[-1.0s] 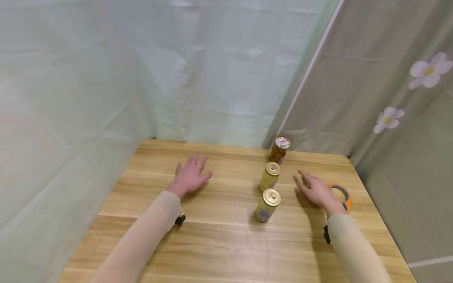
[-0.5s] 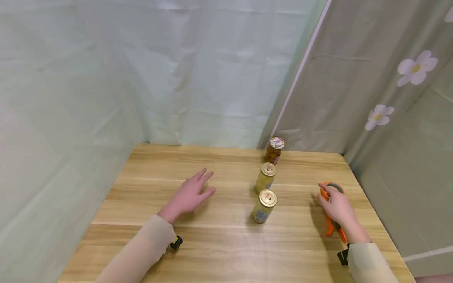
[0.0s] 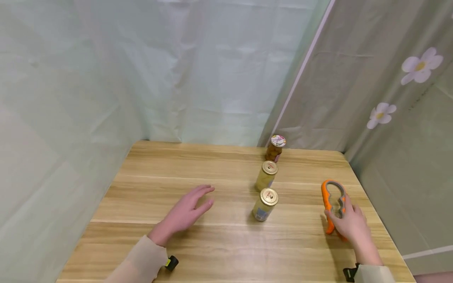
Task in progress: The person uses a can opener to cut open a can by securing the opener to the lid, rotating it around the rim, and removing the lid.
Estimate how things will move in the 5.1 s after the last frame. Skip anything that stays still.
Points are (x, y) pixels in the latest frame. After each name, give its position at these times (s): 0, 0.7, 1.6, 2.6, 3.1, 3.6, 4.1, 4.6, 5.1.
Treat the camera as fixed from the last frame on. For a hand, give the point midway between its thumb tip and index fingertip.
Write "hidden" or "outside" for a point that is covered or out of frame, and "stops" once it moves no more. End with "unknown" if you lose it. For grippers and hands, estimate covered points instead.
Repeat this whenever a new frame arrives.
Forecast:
left hand: (205, 195) (208, 199) (212, 204) (219, 202) (229, 201) (235, 200) (242, 200) (253, 203) (261, 200)
right hand: (330, 201) (331, 206) (326, 219) (332, 220) (334, 221) (341, 223) (347, 219) stops

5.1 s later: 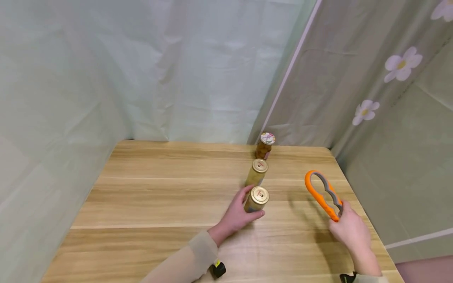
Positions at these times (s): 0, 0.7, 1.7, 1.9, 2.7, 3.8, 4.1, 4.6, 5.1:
orange and grey jar opener: (325, 197) (325, 196) (325, 196) (324, 197) (306, 190) (254, 188) (250, 187) stops
gold metal jar lid: (260, 195) (260, 196) (260, 196) (258, 194) (256, 188) stops
right hand: (332, 212) (331, 213) (331, 213) (330, 213) (315, 198) (269, 186) (265, 185) (265, 187) (266, 194)

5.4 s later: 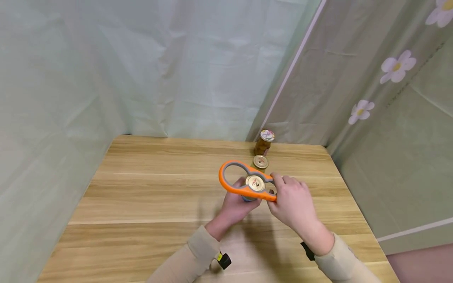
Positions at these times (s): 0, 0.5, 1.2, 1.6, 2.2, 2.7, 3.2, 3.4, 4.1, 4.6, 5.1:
orange and grey jar opener: (249, 182) (247, 182) (248, 183) (247, 183) (248, 185) (247, 186) (246, 185) (247, 186) (249, 188) (249, 197) (250, 198)
glass jar with blue label: (250, 195) (249, 195) (250, 196) (249, 196) (248, 198) (249, 198) (248, 197) (249, 199) (250, 200) (249, 204) (248, 204)
gold metal jar lid: (255, 183) (254, 184) (255, 184) (253, 184) (254, 186) (254, 187) (253, 187) (254, 187) (255, 189) (255, 196) (256, 197)
left hand: (252, 192) (250, 192) (250, 193) (250, 192) (250, 195) (250, 196) (250, 195) (250, 196) (252, 198) (256, 206) (256, 206)
right hand: (266, 188) (266, 190) (269, 192) (267, 192) (267, 194) (268, 195) (267, 194) (268, 194) (269, 196) stops

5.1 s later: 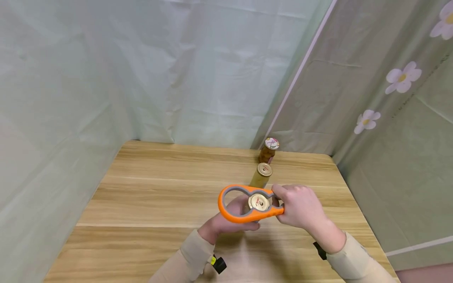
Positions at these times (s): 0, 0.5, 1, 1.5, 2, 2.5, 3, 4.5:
orange and grey jar opener: (253, 204) (253, 202) (260, 192) (268, 191) (263, 193) (256, 194) (254, 194) (248, 200)
glass jar with blue label: (251, 210) (251, 210) (253, 209) (239, 202) (209, 192) (186, 176) (174, 168) (162, 159)
gold metal jar lid: (259, 203) (259, 202) (264, 193) (273, 193) (267, 194) (261, 195) (258, 195) (251, 202)
left hand: (259, 212) (257, 211) (255, 213) (239, 207) (211, 192) (187, 175) (171, 163) (158, 154)
right hand: (274, 204) (274, 204) (277, 201) (283, 202) (277, 205) (271, 206) (268, 207) (262, 211)

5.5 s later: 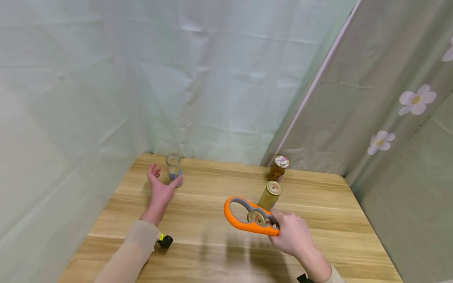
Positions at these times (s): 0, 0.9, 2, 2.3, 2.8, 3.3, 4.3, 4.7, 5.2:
orange and grey jar opener: (253, 217) (248, 214) (238, 214) (237, 217) (235, 220) (236, 218) (241, 212) (240, 213) (240, 215)
gold metal jar lid: (256, 218) (251, 215) (242, 213) (241, 215) (241, 218) (241, 216) (232, 211) (217, 207) (202, 207)
left hand: (159, 169) (215, 198) (232, 208) (233, 209) (231, 211) (232, 213) (224, 206) (207, 203) (195, 202)
right hand: (266, 228) (263, 223) (252, 214) (252, 215) (249, 216) (247, 215) (247, 211) (246, 214) (245, 217)

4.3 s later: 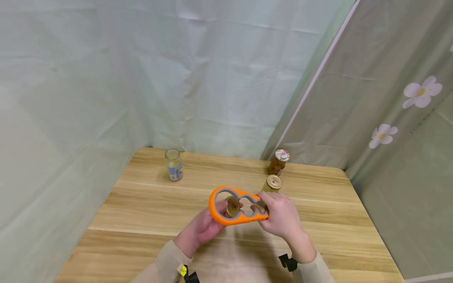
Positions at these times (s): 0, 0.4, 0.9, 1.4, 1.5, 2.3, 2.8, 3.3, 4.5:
orange and grey jar opener: (241, 207) (240, 208) (240, 210) (241, 212) (240, 212) (243, 216) (241, 219) (243, 219) (239, 221)
gold metal jar lid: (232, 206) (216, 202) (201, 202) (185, 193) (183, 192) (169, 186) stops
left hand: (223, 201) (206, 198) (194, 197) (179, 189) (176, 189) (166, 184) stops
right hand: (247, 206) (246, 209) (245, 212) (247, 213) (247, 213) (251, 217) (250, 218) stops

